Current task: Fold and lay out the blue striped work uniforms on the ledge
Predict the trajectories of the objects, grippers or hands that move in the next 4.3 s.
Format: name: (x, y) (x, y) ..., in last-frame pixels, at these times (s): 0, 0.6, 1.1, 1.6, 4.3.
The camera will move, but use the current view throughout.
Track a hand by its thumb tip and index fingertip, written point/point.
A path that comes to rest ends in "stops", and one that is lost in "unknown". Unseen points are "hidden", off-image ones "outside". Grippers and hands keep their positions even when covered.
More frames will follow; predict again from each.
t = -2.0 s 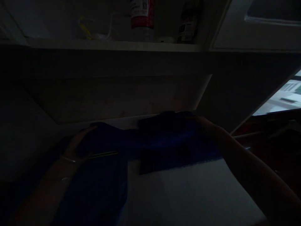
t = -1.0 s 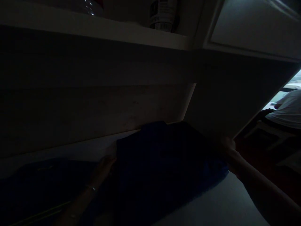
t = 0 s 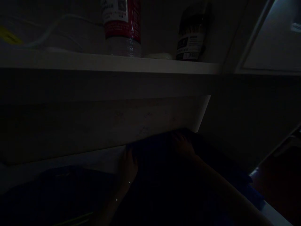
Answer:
dark blue folded work garment: (162, 176) (169, 182) (179, 186) (190, 191) (214, 201)
blue work shirt with thin stripes: (56, 201) (56, 201) (56, 201) (56, 201) outside
left hand: (137, 156)/(135, 149) (156, 179)/(155, 171) outside/(150, 218) outside/(157, 217) outside
right hand: (174, 141)/(173, 134) (172, 148)/(170, 143) (229, 179)/(219, 167) (259, 193)/(240, 178) (169, 187)/(173, 177)

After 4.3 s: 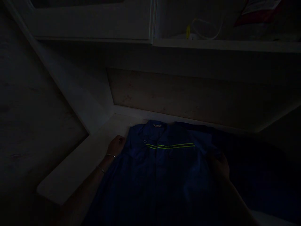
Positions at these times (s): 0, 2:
left hand: (127, 139)/(126, 141) (111, 133)/(111, 129)
right hand: (210, 153)/(214, 151) (196, 141)/(194, 136)

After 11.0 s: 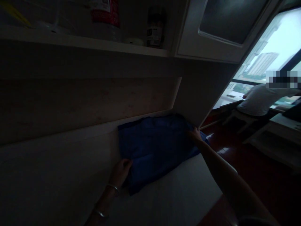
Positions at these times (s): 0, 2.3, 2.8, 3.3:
blue work shirt with thin stripes: (158, 148) (151, 152) stops
blue work shirt with thin stripes: hidden outside (28, 213) (27, 221)
left hand: (133, 159)/(132, 162) outside (3, 217)/(5, 206) outside
right hand: (187, 132)/(188, 129) (97, 137)/(101, 129) (68, 187)/(73, 166) (106, 149)/(112, 142)

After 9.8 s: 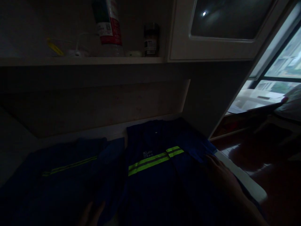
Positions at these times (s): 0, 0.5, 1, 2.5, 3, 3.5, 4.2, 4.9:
navy work shirt with wide stripes: (167, 179) (162, 184) (155, 189) hidden hidden (29, 214) (71, 180) (73, 180)

